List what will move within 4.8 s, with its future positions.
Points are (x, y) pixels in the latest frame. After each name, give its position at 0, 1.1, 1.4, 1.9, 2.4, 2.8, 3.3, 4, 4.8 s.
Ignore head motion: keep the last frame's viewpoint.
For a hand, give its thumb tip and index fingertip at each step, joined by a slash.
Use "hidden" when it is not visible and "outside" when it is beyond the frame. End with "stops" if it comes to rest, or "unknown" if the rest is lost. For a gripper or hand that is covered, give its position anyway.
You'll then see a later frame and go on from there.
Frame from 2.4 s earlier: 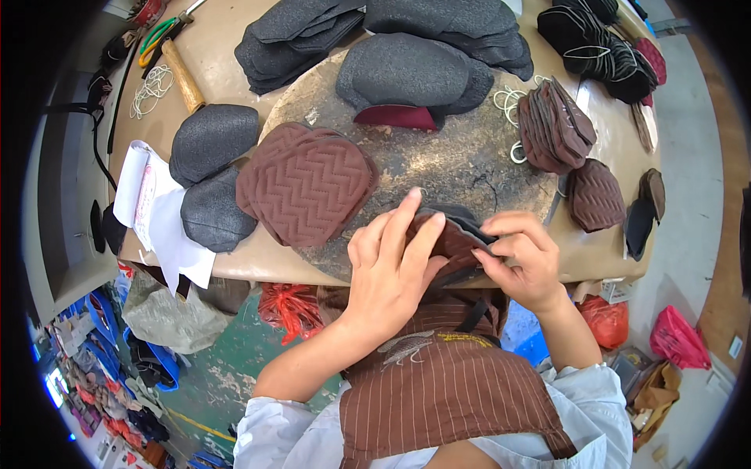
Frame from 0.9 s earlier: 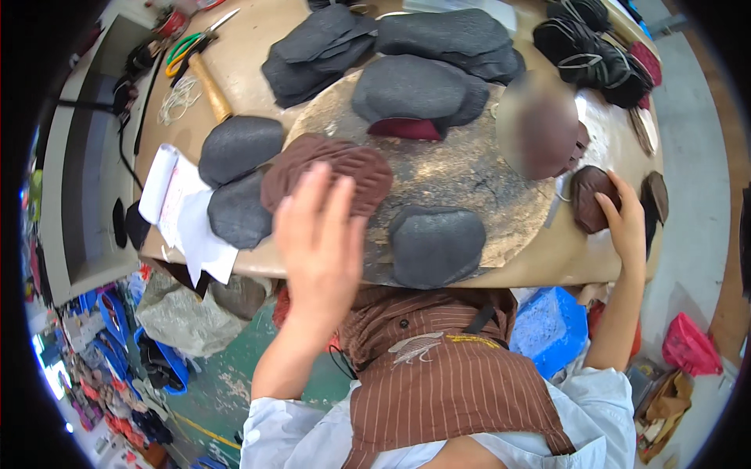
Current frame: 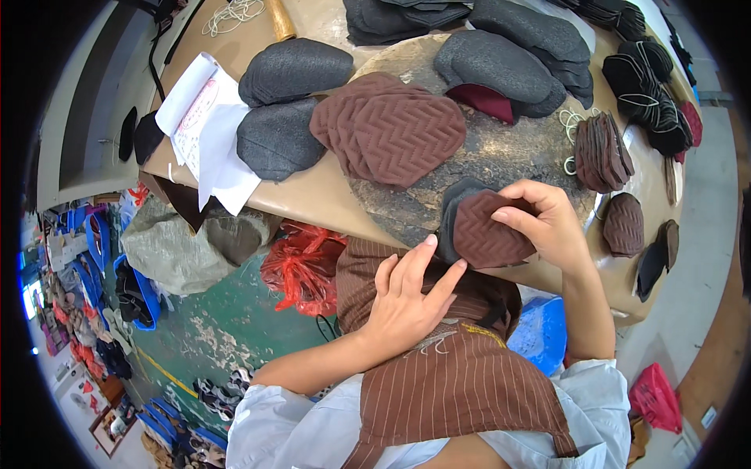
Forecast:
brown quilted fabric piece: (493, 230) (483, 228) (485, 227) (493, 224) (490, 233) (377, 113) (369, 127) stops
brown quilted fabric piece: (624, 223) (624, 223) (624, 223) (624, 223) (624, 223) (618, 221) (544, 276) (482, 243) (483, 231)
dark gray fabric piece: (453, 225) (453, 225) (453, 225) (465, 217) (478, 209) hidden hidden hidden hidden
left hand: (447, 298)/(461, 266) (436, 287)/(459, 261) (451, 281)/(459, 258) (477, 268)/(468, 239) (484, 226)/(487, 185) (400, 182)/(409, 129) (438, 295)/(451, 263) (427, 294)/(445, 270) (438, 272)/(440, 263)
right hand: (499, 217)/(498, 209) (489, 217)/(492, 211) (487, 216)/(491, 207) (511, 227)/(527, 220) (517, 241)/(529, 215) (627, 224)/(640, 207) (561, 279)/(562, 256) (495, 230)/(494, 220) (486, 220)/(493, 216)

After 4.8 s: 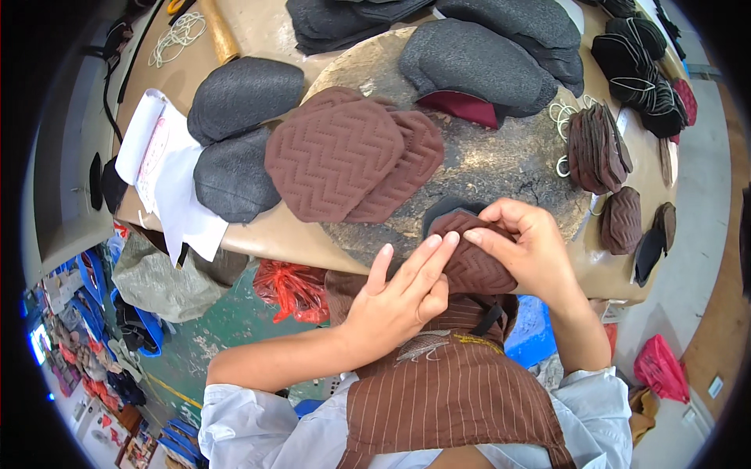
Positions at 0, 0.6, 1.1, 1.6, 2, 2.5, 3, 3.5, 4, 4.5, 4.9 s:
brown quilted fabric piece: (472, 252) (480, 266) (360, 171) (360, 171) (360, 171) (360, 171) (360, 171) (360, 171) (360, 171) hidden hidden
brown quilted fabric piece: (623, 219) (623, 219) (625, 220) (619, 217) (566, 304) (470, 265) (465, 261) (466, 258) (482, 287) (353, 175) (353, 175)
dark gray fabric piece: (441, 216) (477, 241) hidden hidden hidden hidden hidden hidden hidden hidden hidden
dark gray fabric piece: hidden hidden (457, 239) (457, 239) (457, 239) (457, 239) (457, 239) (477, 234) (480, 272) hidden hidden
left hand: (428, 291)/(429, 283) (447, 273)/(468, 227) (335, 182)/(296, 124) (428, 304)/(441, 270) (428, 307)/(441, 278) (415, 305)/(431, 287) (417, 304)/(439, 278) (438, 299)/(435, 286) (468, 293)/(460, 243) (445, 291)/(456, 242) (440, 305)/(465, 257)
right hand: (475, 237)/(482, 230) (495, 267)/(518, 262) (619, 220)/(633, 198) (626, 211)/(633, 192) (575, 289)/(579, 271) (477, 247)/(474, 235) (471, 240)/(475, 231) (491, 266)/(499, 249) (509, 291)/(535, 281) (621, 215)/(631, 192) (622, 217)/(632, 201)

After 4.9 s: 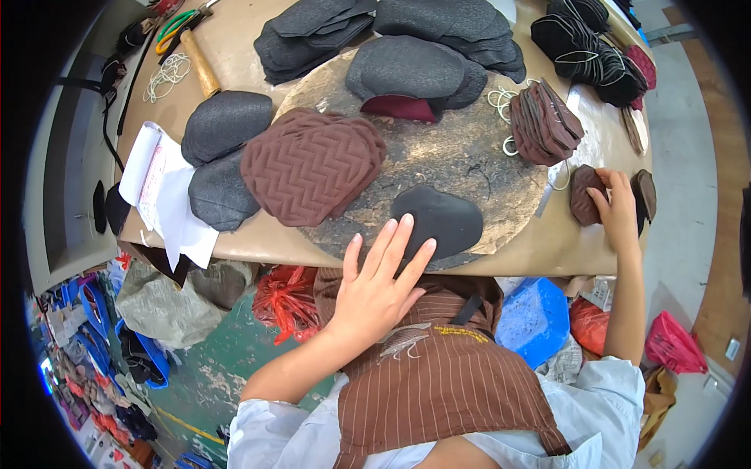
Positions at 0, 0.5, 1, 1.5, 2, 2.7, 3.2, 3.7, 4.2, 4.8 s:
brown quilted fabric piece: (587, 195) (483, 258) (441, 231) (437, 229) (442, 231) (381, 211) (305, 151) stops
brown quilted fabric piece: hidden (589, 190) (589, 190) (589, 190) (589, 190) (589, 190) (590, 195) (455, 245) (440, 233) (441, 234)
left hand: (418, 297)/(431, 245) (412, 300)/(412, 259) (408, 302)/(414, 265) (408, 295)/(414, 258) (443, 293)/(415, 262) (354, 205)/(310, 154) (414, 292)/(412, 244) (414, 301)/(416, 263) (410, 303)/(414, 270) (410, 294)/(410, 269)
right hand: (593, 191)/(600, 173) (496, 237)/(496, 222) (442, 213)/(443, 206) (437, 208)/(442, 197) (466, 234)/(478, 222) (498, 233)/(503, 200) (599, 192)/(609, 176) (455, 229)/(453, 218) (437, 218)/(439, 213) (434, 216)/(443, 210)

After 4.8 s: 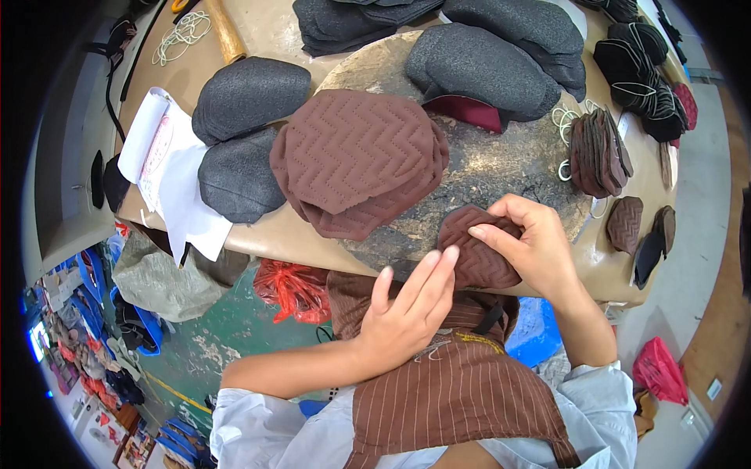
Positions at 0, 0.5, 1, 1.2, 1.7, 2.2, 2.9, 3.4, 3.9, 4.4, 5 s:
brown quilted fabric piece: (479, 247) (476, 243) (433, 182) (346, 133) (382, 168) hidden hidden hidden hidden hidden hidden
stack of brown quilted and gray fabric pieces: (359, 164) (359, 164) (359, 164) (349, 149) (379, 155) (427, 233) (419, 234) (447, 236) (708, 175) (654, 161) (654, 161)
stack of dark gray fabric pieces: (241, 177) (241, 177) (241, 177) (241, 177) (241, 177) (241, 177) (241, 177) (241, 177) (256, 167) (392, 275) (464, 241)
stack of brown quilted fabric pieces: (600, 154) (600, 154) (600, 154) (600, 154) (600, 154) (600, 154) (600, 154) (600, 154) (600, 154) (600, 154) (584, 149)
left hand: (436, 303)/(443, 280) (467, 291)/(497, 241) (268, 234)/(277, 195) (289, 171)/(290, 147) (396, 208)/(296, 126) (412, 267)/(359, 198) (429, 271)/(373, 183) (437, 279)/(406, 172) (246, 168)/(204, 155) (378, 313)/(382, 321) (453, 253)/(421, 196)
right hand: (478, 230)/(487, 224) (509, 239)/(527, 238) (488, 169)/(492, 88) (374, 160)/(372, 74) (392, 198)/(438, 76) (519, 209)/(487, 150) (442, 292)/(459, 180) (462, 271)/(470, 190) (716, 184)/(707, 150) (678, 165)/(692, 163) (601, 147)/(598, 114)

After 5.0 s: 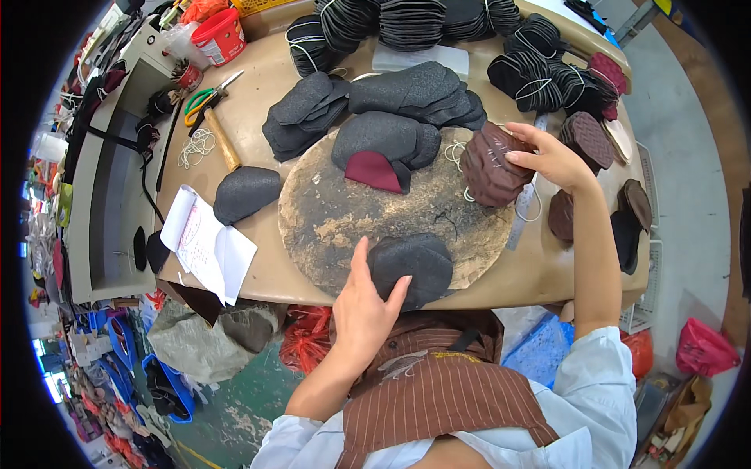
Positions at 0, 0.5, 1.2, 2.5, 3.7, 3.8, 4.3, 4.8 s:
brown quilted piece with white numbers: (502, 157) (506, 165) (493, 252) (436, 277) (429, 282) (430, 281) (293, 241) (294, 241)
brown quilted piece with white numbers: hidden hidden (505, 170) (505, 170) (505, 170) (505, 170) (507, 171) (513, 205)
left hand: (402, 281)/(363, 241) (407, 313)/(402, 279) (393, 306)/(404, 290) (406, 338)/(400, 317) (423, 333)/(403, 304) (422, 318)/(401, 285) (280, 242)/(250, 219) (395, 322)/(417, 289)
right hand: (510, 156)/(509, 130) (524, 167)/(531, 139) (501, 241)/(500, 225) (436, 265)/(436, 255) (448, 280)/(456, 268) (450, 272)/(463, 266) (520, 174)/(523, 144) (521, 208)/(524, 180)

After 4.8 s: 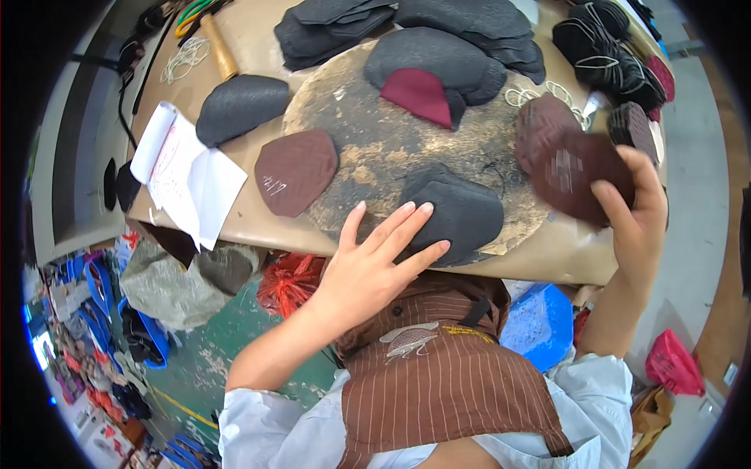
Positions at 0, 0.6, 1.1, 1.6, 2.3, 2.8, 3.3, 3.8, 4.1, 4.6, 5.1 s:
brown quilted piece with white numbers: (581, 178) (460, 226) (458, 228) (459, 225) (441, 244) (296, 178) stops
dark gray fabric piece: (455, 218) (455, 218) (455, 218) (455, 218) (444, 232) hidden hidden hidden hidden hidden hidden
brown quilted fabric piece: (549, 123) (549, 123) (549, 123) (549, 123) (549, 123) (555, 139) (459, 234) (453, 231) (455, 230) (450, 224) (460, 218)
left hand: (407, 282)/(443, 248) (418, 297)/(427, 267) (417, 295)/(430, 266) (417, 287)/(430, 259) (439, 252)/(419, 204) (348, 235)/(339, 196) (424, 298)/(432, 262) (417, 296)/(429, 266) (406, 284)/(430, 256) (422, 281)/(424, 261) (446, 259)/(432, 232)
right hand: (586, 183)/(595, 155) (472, 218)/(474, 201) (469, 220)/(475, 204) (466, 217)/(472, 204) (481, 245)/(499, 230) (557, 147)/(570, 111) (466, 225)/(469, 207) (462, 220)/(468, 205) (463, 219)/(471, 205) (450, 208)/(458, 198) (480, 218)/(496, 209)

